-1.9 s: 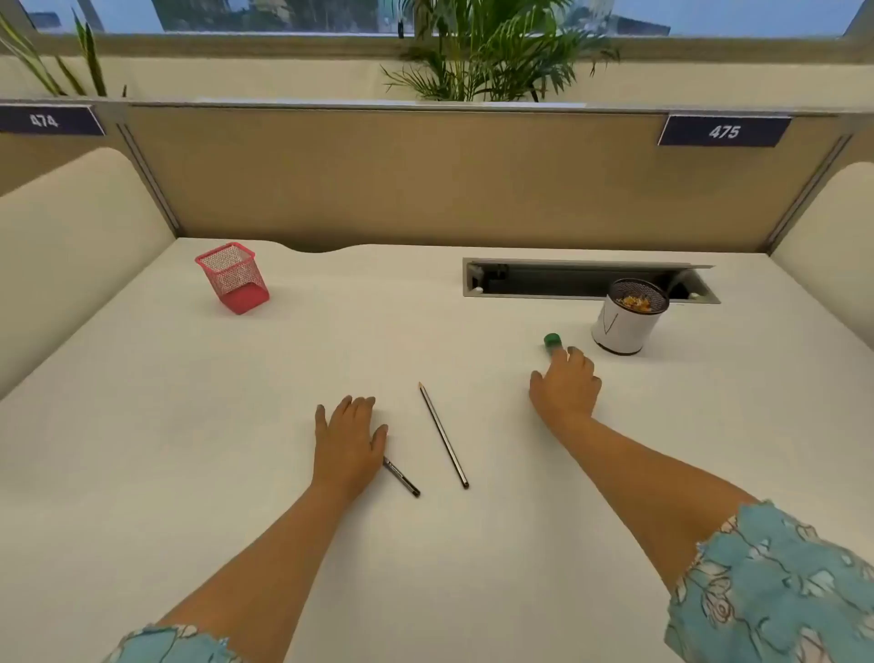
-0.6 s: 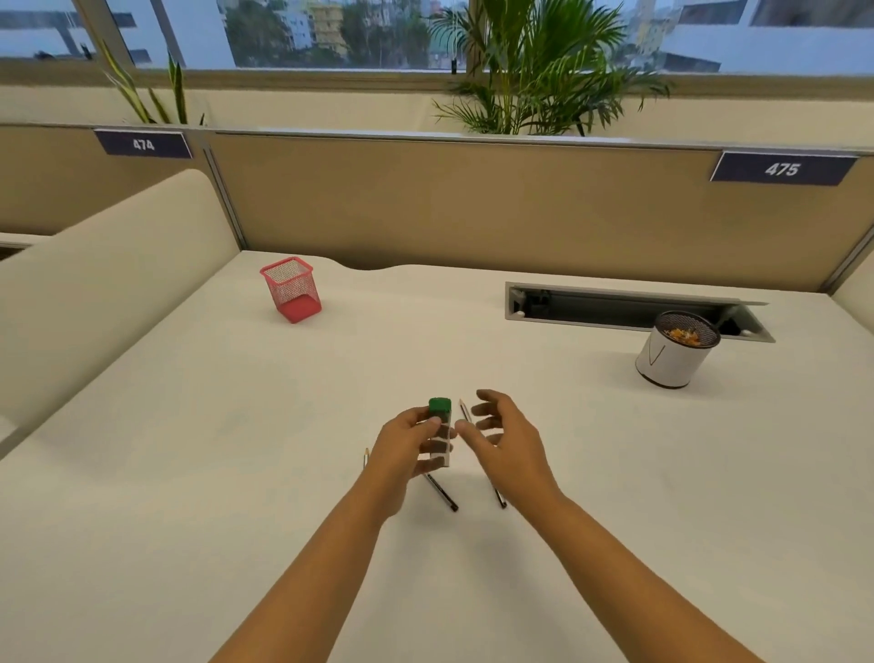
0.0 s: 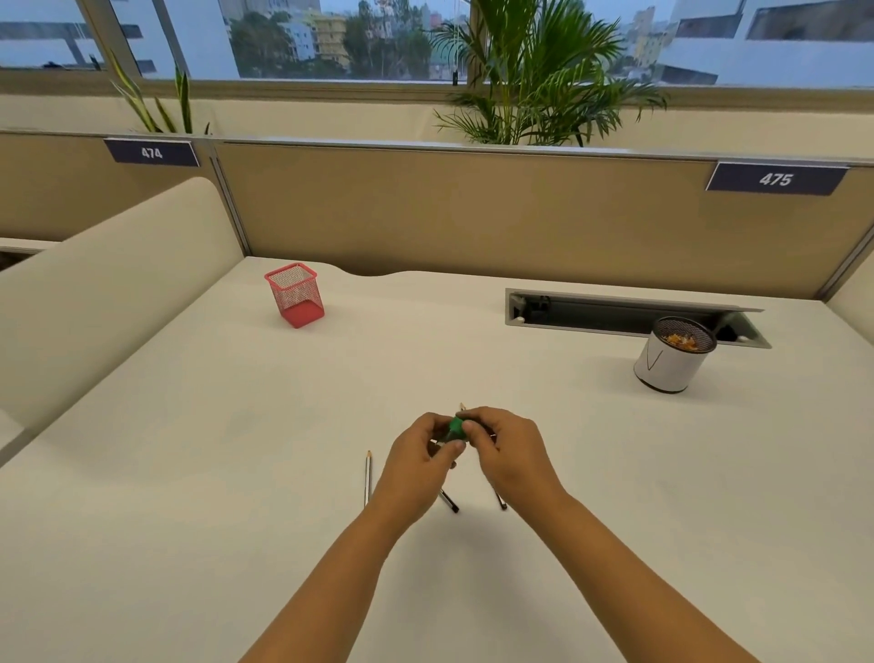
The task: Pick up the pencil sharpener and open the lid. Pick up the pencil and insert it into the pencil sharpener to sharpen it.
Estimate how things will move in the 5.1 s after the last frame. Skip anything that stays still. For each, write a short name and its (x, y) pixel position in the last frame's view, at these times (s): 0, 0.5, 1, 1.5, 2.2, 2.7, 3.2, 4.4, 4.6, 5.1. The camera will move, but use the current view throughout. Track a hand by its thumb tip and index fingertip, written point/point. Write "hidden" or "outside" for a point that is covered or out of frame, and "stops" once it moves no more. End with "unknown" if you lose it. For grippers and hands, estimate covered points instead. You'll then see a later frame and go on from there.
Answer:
clear pencil sharpener with green lid: (451, 432) (433, 438) (407, 438) (401, 409) (415, 393) (419, 389) (414, 395) (424, 396) (415, 396) (423, 397)
long striped pencil: (485, 459) (485, 459) (496, 445) (494, 433) (473, 475) (487, 448) (482, 457) (485, 468) (490, 450) (484, 467)
left hand: (459, 437)/(462, 424) (442, 441)/(442, 420) (404, 445)/(407, 427) (397, 411)/(397, 404) (416, 386)/(426, 382) (428, 382)/(434, 383) (425, 389)/(429, 394) (433, 393)/(436, 397) (429, 391)/(429, 395) (433, 392)/(436, 397)
right hand: (471, 420)/(454, 416) (483, 406)/(471, 426) (504, 452)/(500, 449) (502, 433)/(495, 428) (474, 468)/(465, 481) (487, 455)/(490, 478) (468, 444)/(479, 447) (476, 452)/(460, 474) (476, 440)/(486, 443) (474, 447)/(462, 470)

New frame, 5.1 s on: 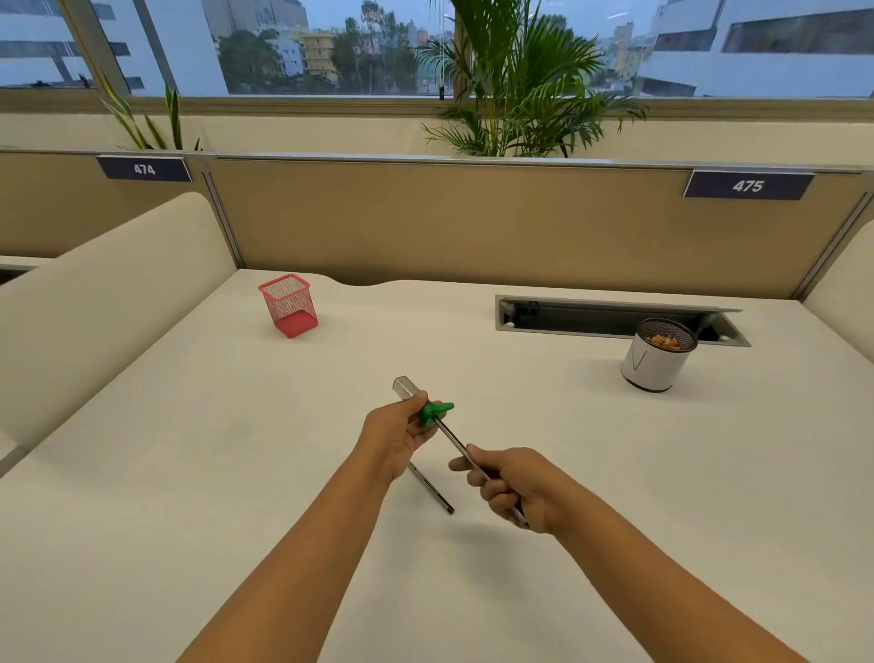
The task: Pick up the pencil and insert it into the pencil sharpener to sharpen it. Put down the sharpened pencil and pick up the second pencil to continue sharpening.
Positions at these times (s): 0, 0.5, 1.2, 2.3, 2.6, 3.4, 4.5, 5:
clear pencil sharpener with green lid: (417, 401) (416, 403) (382, 406) (368, 426) (359, 430) (413, 426) (440, 417) (439, 421)
long striped pencil: (477, 466) (475, 456) (508, 469) (550, 473) stops
medium striped pencil: (426, 483) (426, 483) (426, 483) (426, 483) (426, 473) (476, 453) (488, 445) (483, 454)
left hand: (426, 395)/(429, 400) (427, 399)/(430, 403) (386, 401)/(393, 404) (375, 418)/(380, 422) (366, 424)/(371, 428) (423, 418)/(425, 422) (458, 412)/(454, 420) (454, 421)/(451, 427)
right hand: (466, 447)/(456, 469) (467, 449)/(471, 466) (497, 455)/(491, 472) (460, 466)/(460, 451) (434, 474)/(443, 473) (481, 450)/(479, 444) (488, 459)/(494, 462) (475, 447)/(480, 451)

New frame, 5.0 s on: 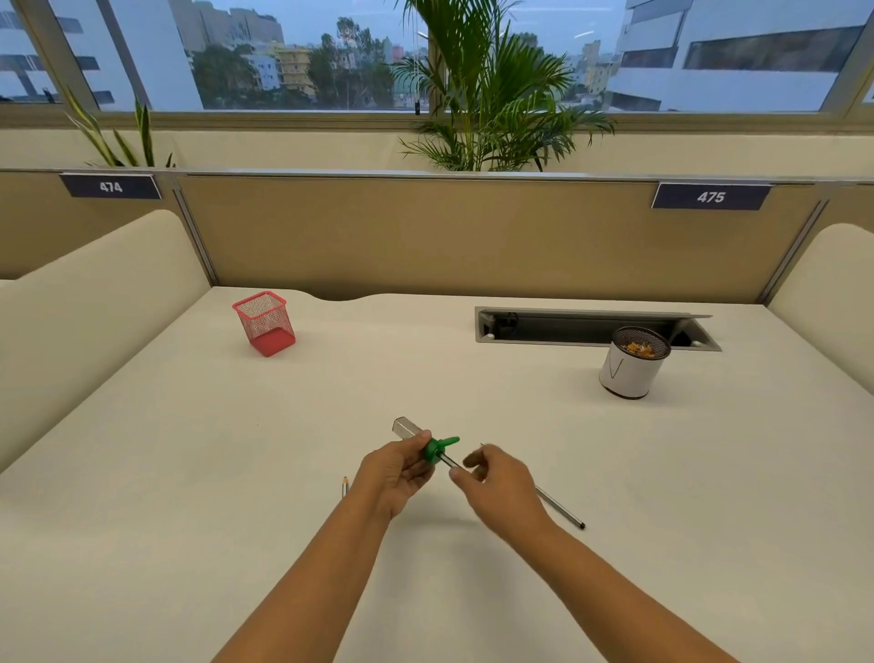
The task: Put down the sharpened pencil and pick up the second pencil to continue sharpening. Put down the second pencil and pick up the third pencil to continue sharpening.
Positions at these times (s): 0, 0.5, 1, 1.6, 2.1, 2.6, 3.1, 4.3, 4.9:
clear pencil sharpener with green lid: (419, 439) (424, 431) (417, 443) (417, 445) (424, 441) (383, 442) (357, 452) (289, 471) (316, 471)
medium striped pencil: (464, 472) (468, 476) (462, 461) (462, 467) (468, 488) (494, 491) (486, 488) (487, 499) (487, 499)
short striped pencil: (345, 488) (345, 488) (345, 488) (345, 488) (345, 488) (345, 488) (345, 488) (338, 521) (397, 496)
left hand: (434, 438)/(432, 444) (437, 434)/(436, 439) (439, 435)/(433, 445) (437, 440)/(431, 448) (431, 446)/(435, 448) (393, 443)/(395, 443) (367, 451)/(370, 452) (300, 467)/(305, 468) (328, 468)/(329, 471)
right hand: (456, 464)/(461, 468) (464, 469)/(466, 477) (463, 481)/(473, 488) (453, 510)/(467, 494) (458, 473)/(455, 489) (489, 491)/(484, 495) (492, 487)/(485, 493) (341, 523)/(334, 498) (415, 496)/(406, 483)

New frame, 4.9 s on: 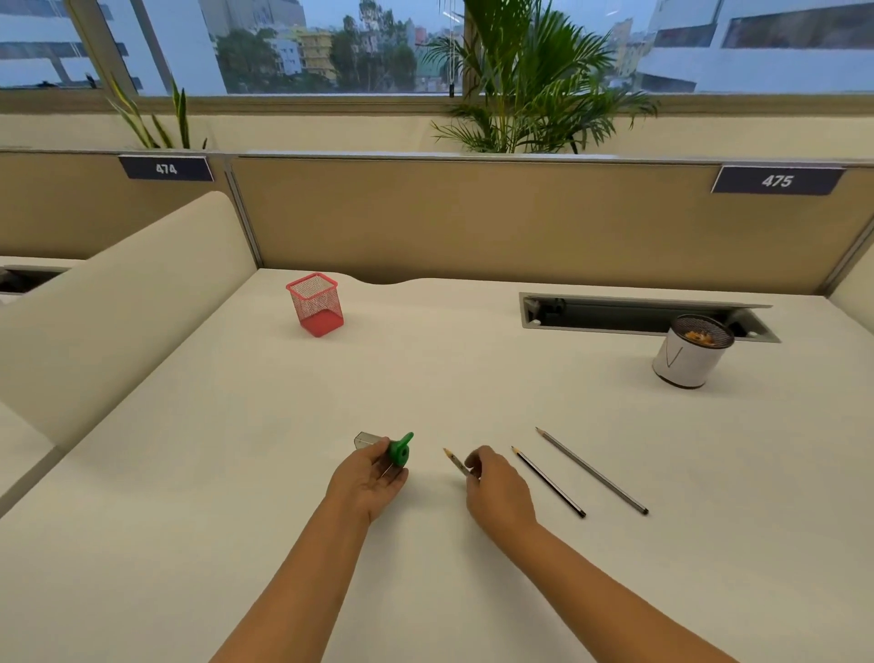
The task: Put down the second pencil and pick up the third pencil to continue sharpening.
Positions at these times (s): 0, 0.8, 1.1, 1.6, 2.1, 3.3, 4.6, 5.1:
clear pencil sharpener with green lid: (382, 447) (479, 432) (493, 426) (482, 436) (470, 426) (446, 414) (449, 427) (467, 420)
short striped pencil: (468, 473) (525, 460) (530, 466) (527, 455) (526, 454) (509, 451) stops
left hand: (393, 445)/(395, 447) (496, 432)/(495, 437) (503, 433)/(507, 437) (501, 434)/(499, 440) (491, 424)/(489, 432) (457, 415)/(460, 418) (467, 423)/(467, 429) (481, 428)/(482, 430)
right hand: (478, 475)/(468, 462) (521, 454)/(520, 452) (522, 459)/(511, 467) (522, 471)/(524, 488) (511, 450)/(518, 452) (504, 442)/(494, 470) (512, 444)/(505, 441) (506, 449)/(499, 460)

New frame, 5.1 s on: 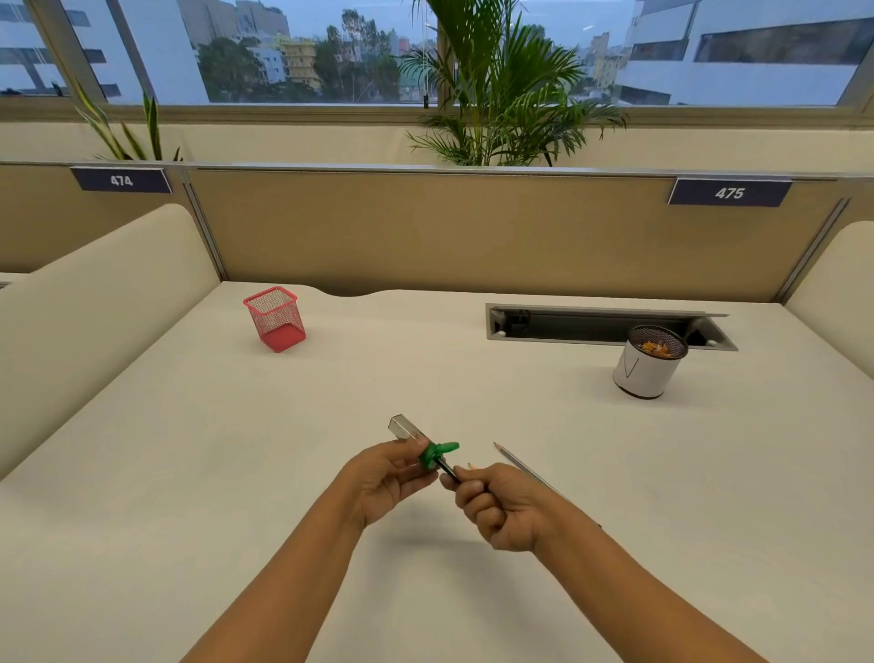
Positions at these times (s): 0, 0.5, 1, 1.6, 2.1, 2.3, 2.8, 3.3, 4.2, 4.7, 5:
clear pencil sharpener with green lid: (415, 440) (414, 439) (414, 441) (374, 433) (386, 439) (395, 437) (406, 440) (410, 439) (405, 442) (407, 446) (409, 451)
short striped pencil: (453, 477) (451, 468) (452, 458) (461, 483) (460, 473) (462, 475) (461, 475) (457, 467) (450, 463) (452, 469) (452, 472)
left hand: (429, 448)/(430, 450) (430, 441)/(429, 443) (429, 441)/(429, 444) (386, 432)/(388, 434) (397, 438)/(401, 441) (405, 437)/(410, 439) (419, 438)/(423, 443) (425, 441)/(427, 444) (423, 442)/(424, 445) (422, 449)/(424, 453) (423, 455)/(425, 459)
right hand: (454, 469)/(444, 481) (455, 459)/(447, 490) (454, 455)/(453, 472) (463, 475)/(446, 495) (455, 474)/(451, 474) (457, 474)/(453, 473) (456, 468)/(452, 471) (455, 452)/(452, 448) (445, 494)/(460, 496) (442, 455)/(447, 477) (447, 464)/(446, 493)

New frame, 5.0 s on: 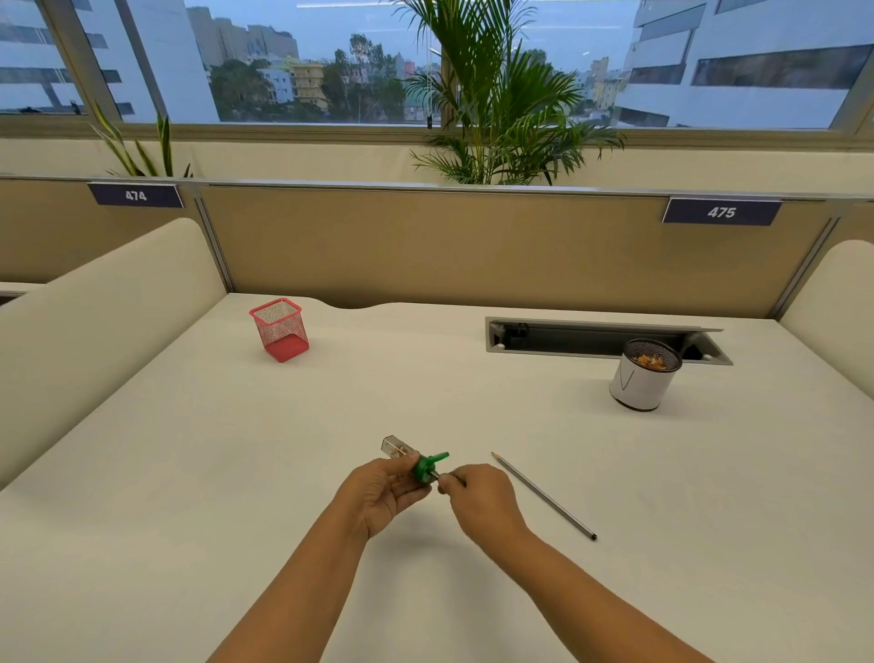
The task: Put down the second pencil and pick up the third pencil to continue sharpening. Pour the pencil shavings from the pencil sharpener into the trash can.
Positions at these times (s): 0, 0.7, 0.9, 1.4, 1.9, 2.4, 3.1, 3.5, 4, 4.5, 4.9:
clear pencil sharpener with green lid: (408, 458) (357, 451) (352, 458) (348, 467) (334, 475) (332, 474) (406, 469) (417, 456) (434, 414) (442, 421) (438, 421)
short striped pencil: (449, 478) (451, 485) (450, 488) (435, 498) (432, 509) (431, 508) (424, 524) stops
left hand: (421, 462)/(424, 466) (370, 452)/(372, 452) (367, 457)/(368, 459) (360, 466)/(362, 469) (348, 473)/(348, 475) (346, 473)/(346, 475) (417, 463)/(420, 466) (426, 441)/(429, 454) (439, 402)/(445, 411) (453, 435)/(460, 409) (449, 415)/(453, 419)
right hand: (445, 471)/(443, 499) (456, 486)/(441, 494) (453, 491)/(442, 493) (439, 497)/(432, 501) (444, 506)/(438, 508) (435, 502)/(439, 508) (431, 458)/(414, 424) (436, 457)/(430, 445) (435, 414)/(442, 399) (435, 405)/(448, 398) (427, 401)/(446, 423)

